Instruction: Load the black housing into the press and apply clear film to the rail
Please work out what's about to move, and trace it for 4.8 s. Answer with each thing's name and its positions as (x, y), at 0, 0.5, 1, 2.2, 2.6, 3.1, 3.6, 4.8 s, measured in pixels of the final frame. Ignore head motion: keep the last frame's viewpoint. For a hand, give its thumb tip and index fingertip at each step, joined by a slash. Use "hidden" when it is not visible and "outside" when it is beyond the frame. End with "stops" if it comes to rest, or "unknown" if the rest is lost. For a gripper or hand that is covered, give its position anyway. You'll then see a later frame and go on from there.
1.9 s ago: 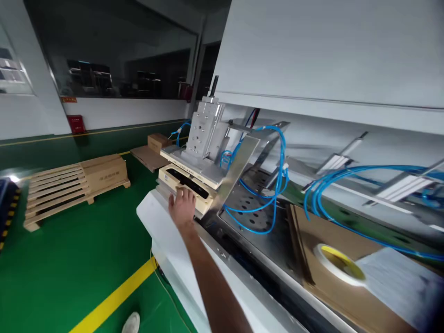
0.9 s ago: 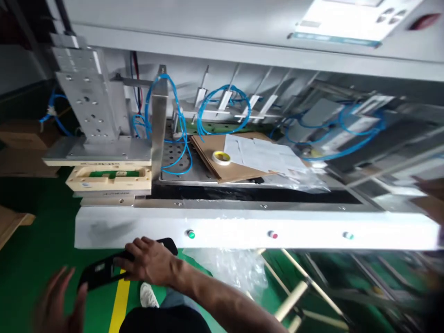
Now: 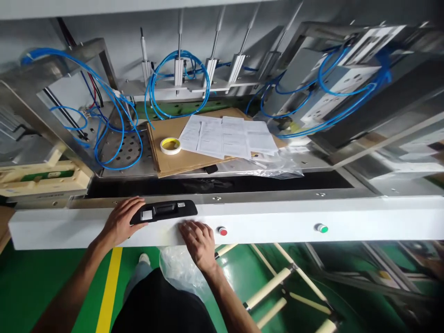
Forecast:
black plastic housing: (164, 211) (170, 207) (166, 207) (166, 207) (166, 206) (166, 207) (173, 212) (169, 210)
clear plastic film: hidden hidden hidden (164, 215) (164, 203) (165, 198) (169, 192) (169, 194)
left hand: (146, 217)/(145, 202) (150, 212)/(152, 198) (136, 206)/(129, 187) (133, 209)/(134, 211) (134, 208)/(133, 212) (134, 208)/(132, 212) (155, 219)/(153, 201) (148, 215)/(156, 208)
right hand: (186, 232)/(180, 223) (187, 232)/(181, 224) (186, 229)/(182, 223) (190, 215)/(185, 209) (197, 205)/(192, 195) (156, 202)/(155, 195) (161, 200)/(162, 204) (170, 214)/(162, 202)

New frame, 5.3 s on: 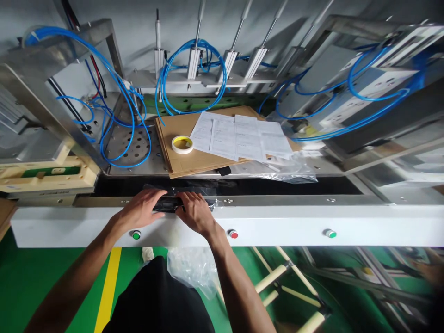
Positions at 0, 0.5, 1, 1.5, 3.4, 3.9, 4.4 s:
black plastic housing: (173, 203) (176, 206) (175, 212) (176, 213) outside hidden hidden
clear plastic film: (178, 197) (177, 203) (177, 211) (178, 212) outside hidden hidden
left hand: (160, 210)/(167, 193) (164, 212)/(166, 202) (164, 216)/(165, 208) (163, 219)/(167, 209) unknown
right hand: (178, 205)/(175, 198) (177, 202)/(177, 198) (175, 203)/(177, 205) (175, 205)/(179, 194) outside unknown

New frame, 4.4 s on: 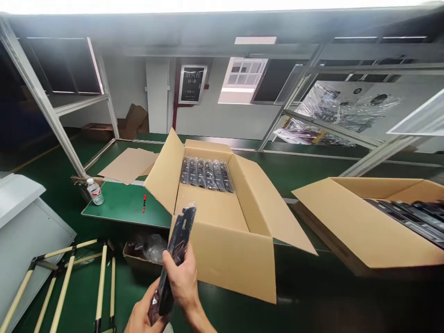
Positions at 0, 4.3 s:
black plastic housing: (173, 262) (306, 232)
clear plastic film: (175, 254) (306, 232)
left hand: (168, 307)/(163, 277) outside/(373, 301)

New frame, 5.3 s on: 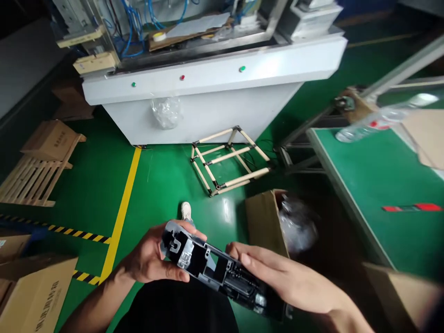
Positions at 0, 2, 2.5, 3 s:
black plastic housing: (223, 274) (111, 61) (113, 62) (109, 58)
left hand: (187, 282)/(194, 234) (105, 75)/(107, 76) (105, 65)/(103, 63) (103, 68)/(100, 62)
right hand: (230, 255)/(235, 273) (111, 58)/(114, 55) (117, 63)/(120, 60) (119, 65)/(121, 58)

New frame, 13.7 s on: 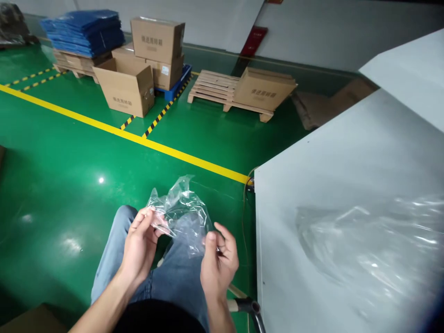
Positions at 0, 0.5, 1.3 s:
clear plastic film: (182, 218) (174, 243) (177, 220)
left hand: (154, 209)/(154, 211) (148, 209)/(151, 209) (134, 204)/(135, 208)
right hand: (209, 230)/(209, 221) (190, 230)/(182, 225) (217, 219)/(220, 223)

